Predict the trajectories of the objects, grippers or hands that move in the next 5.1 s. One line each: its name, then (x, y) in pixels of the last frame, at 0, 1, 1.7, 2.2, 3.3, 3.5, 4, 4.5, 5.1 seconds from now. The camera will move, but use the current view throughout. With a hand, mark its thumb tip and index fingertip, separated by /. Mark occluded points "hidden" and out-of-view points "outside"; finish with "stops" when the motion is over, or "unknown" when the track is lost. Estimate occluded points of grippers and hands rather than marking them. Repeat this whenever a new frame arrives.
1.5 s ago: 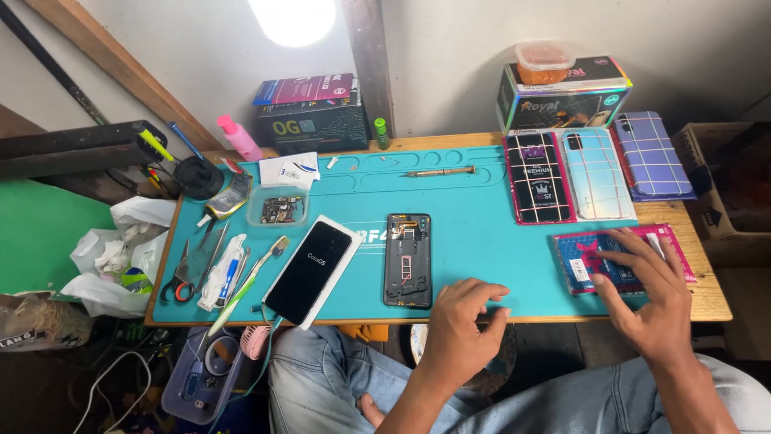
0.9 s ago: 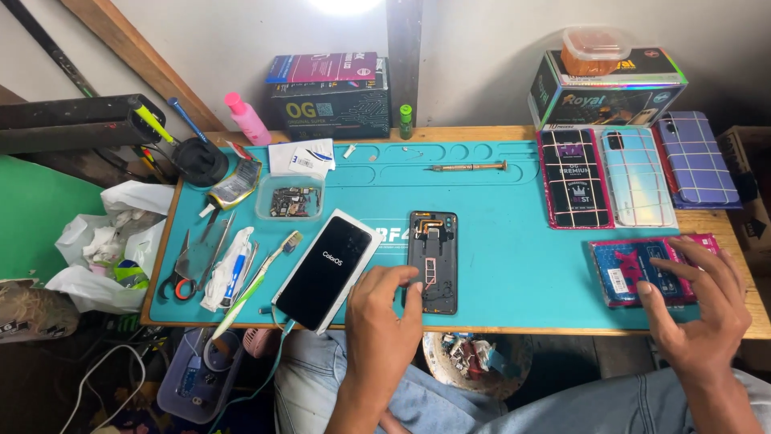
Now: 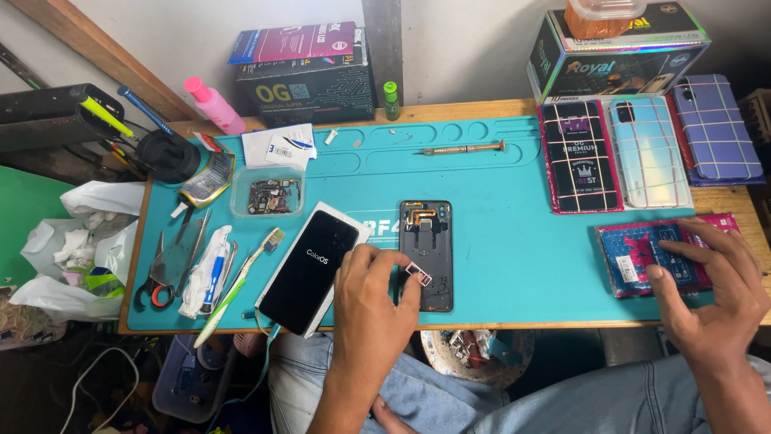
dark Vivo phone back cover: (426, 254) (429, 245) (480, 230) (513, 248) (549, 257) (586, 270) (612, 284) (561, 287) (545, 283)
SIM card tray: (418, 274) (419, 258) (465, 244) hidden (472, 255) stops
left hand: (414, 276)/(407, 265) (407, 271)/(398, 258) (455, 252)/(454, 258) (513, 280)/(495, 263) (457, 275)/(469, 265) (452, 254)/(457, 248) (466, 234)/(467, 238) (459, 247)/(464, 242) (440, 297)/(443, 291)
right hand: (649, 271)/(666, 241) (654, 267)/(666, 243) (668, 266)/(677, 248) (670, 264)/(675, 250) (564, 263)/(561, 236) (599, 271)/(590, 234) (653, 244)/(553, 242) (578, 256)/(534, 247) (558, 269)/(569, 231)

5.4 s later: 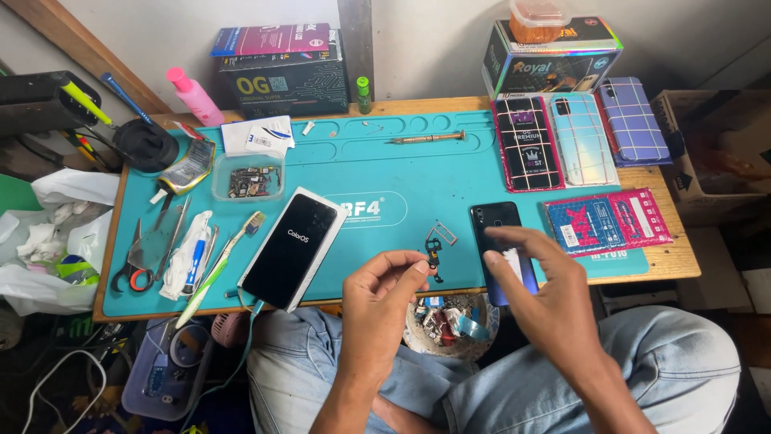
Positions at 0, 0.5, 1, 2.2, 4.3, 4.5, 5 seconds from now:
dark Vivo phone back cover: (502, 251) (502, 251) (502, 251) (502, 245) (620, 284) (588, 273) (488, 267)
tiny black camera lens cover: hidden (435, 274) (426, 285) (387, 263) (394, 253) stops
left hand: (424, 265)/(429, 262) (424, 279)/(431, 273) (413, 284)/(428, 278) (398, 262)/(398, 253) (231, 257)/(239, 252) (184, 279)/(178, 266) (159, 271)/(157, 256)
right hand: (491, 256)/(485, 234) (442, 272)/(432, 285) (426, 289)/(416, 292) (481, 253)/(523, 211) (629, 240)/(627, 240) (589, 226)/(565, 222) (504, 237)/(469, 250)

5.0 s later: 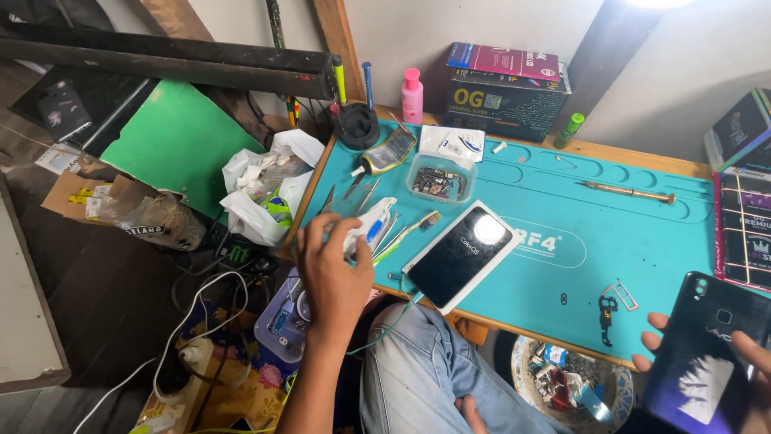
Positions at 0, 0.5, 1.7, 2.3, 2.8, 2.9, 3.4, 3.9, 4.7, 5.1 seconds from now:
dark Vivo phone back cover: (707, 356) (646, 343) (682, 351) (726, 416) outside outside outside outside outside outside
curved metal tweezers: (363, 200) (363, 200) (342, 167) (650, 366) (683, 334) (689, 332) (736, 338) (741, 347) (734, 349) (743, 354)
left hand: (358, 239)/(362, 226) (373, 231)/(377, 225) (322, 151)/(324, 152) (665, 369)/(650, 371) (711, 334)/(706, 334) (719, 336)/(707, 339) outside/(754, 326) outside/(763, 333) (767, 354)/(760, 333) outside
right hand: (734, 330)/(659, 325) (617, 254)/(548, 272) (628, 303)/(575, 303) (686, 391)/(652, 367) (734, 328)/(694, 311) (729, 339)/(696, 319) (762, 344)/(720, 322) (766, 351)/(729, 331) (757, 354)/(730, 331) outside/(740, 337)

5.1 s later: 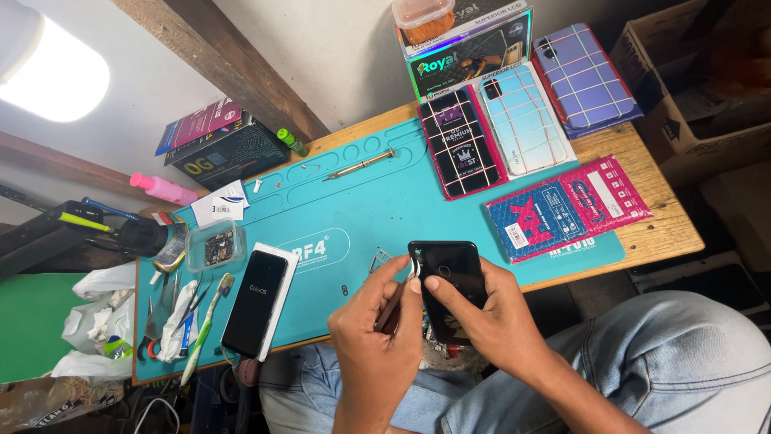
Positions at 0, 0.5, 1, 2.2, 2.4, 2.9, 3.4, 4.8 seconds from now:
left hand: (411, 283)/(412, 263) (410, 286)/(412, 275) (408, 296)/(408, 278) (418, 289)/(414, 281) (419, 288)/(412, 281) (417, 285)/(413, 272) (418, 281)/(406, 264) (415, 283)/(410, 263)
right hand: (429, 280)/(418, 268) (430, 285)/(422, 284) (430, 290)/(422, 287) (431, 286)/(419, 282) (428, 286)/(424, 289) (427, 285)/(429, 291) (428, 289)/(421, 288) (435, 287)/(423, 272)

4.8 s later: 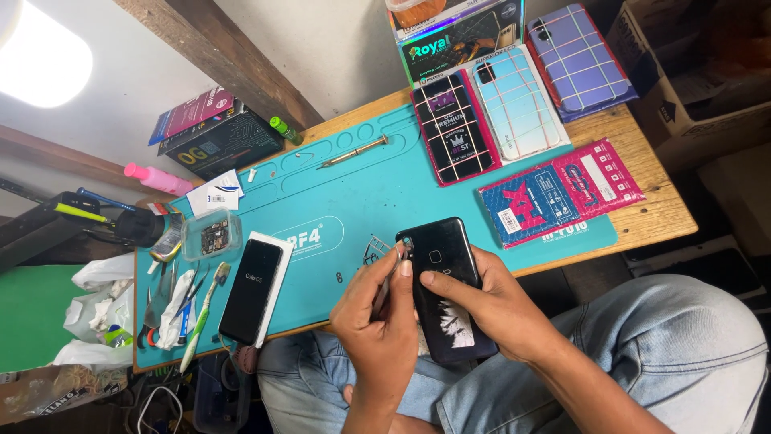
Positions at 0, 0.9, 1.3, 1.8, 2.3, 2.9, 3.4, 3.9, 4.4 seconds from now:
dark Vivo phone back cover: (447, 291) (440, 270) (446, 276) (442, 284) (448, 286) (437, 266) (434, 268) (434, 281) (435, 279)
curved metal tweezers: (390, 282) (380, 277) (367, 266) (375, 259) (372, 256) (385, 265) (385, 262) (374, 257) (370, 254)
left hand: (404, 268)/(399, 248) (411, 269)/(413, 281) (416, 253)/(395, 252) (398, 244)/(402, 256) (395, 242)/(395, 256) (407, 247)/(405, 241) (395, 250)/(395, 254) (386, 260)/(392, 269) (387, 251)/(392, 266)
right hand: (425, 272)/(413, 259) (422, 266)/(407, 249) (424, 265)/(416, 257) (425, 265)/(410, 263) (428, 264)/(416, 262) (424, 269)/(410, 246) (425, 270)/(409, 259) (418, 272)/(411, 276) (418, 269)/(407, 270)

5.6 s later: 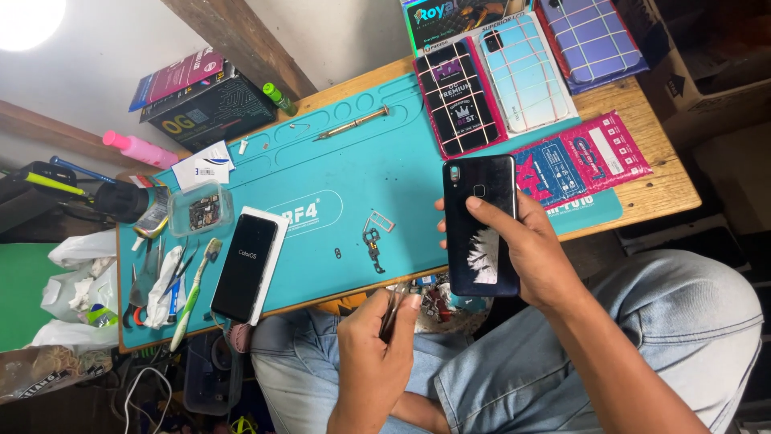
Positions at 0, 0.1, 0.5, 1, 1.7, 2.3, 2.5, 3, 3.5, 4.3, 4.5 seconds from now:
dark Vivo phone back cover: (482, 225) (481, 227) (475, 233) (462, 247) (427, 211) (517, 201) (521, 199) (506, 183) (474, 165) (518, 164) (514, 166)
curved metal tweezers: (392, 312) (391, 316) (380, 299) (410, 256) (341, 246) (431, 300) (475, 291) (469, 274) (432, 258) (462, 258) (463, 260)
left hand: (412, 298)/(388, 337) (421, 308)/(416, 306) (395, 284)/(406, 275) (425, 242)/(417, 216) (355, 227)/(355, 236) (445, 286)/(449, 269) (494, 285)/(491, 291) (490, 262)/(485, 270) (451, 245)/(450, 257) (481, 249)/(473, 260) (478, 250)/(472, 264)
right hand: (467, 200)/(451, 197) (467, 201)/(448, 198) (460, 209)/(442, 203) (450, 234)/(435, 224) (506, 185)/(469, 188) (585, 164)/(497, 158) (596, 165)/(520, 127) (574, 147)/(483, 146) (544, 139)/(457, 119) (608, 151)/(509, 92) (603, 145)/(502, 95)

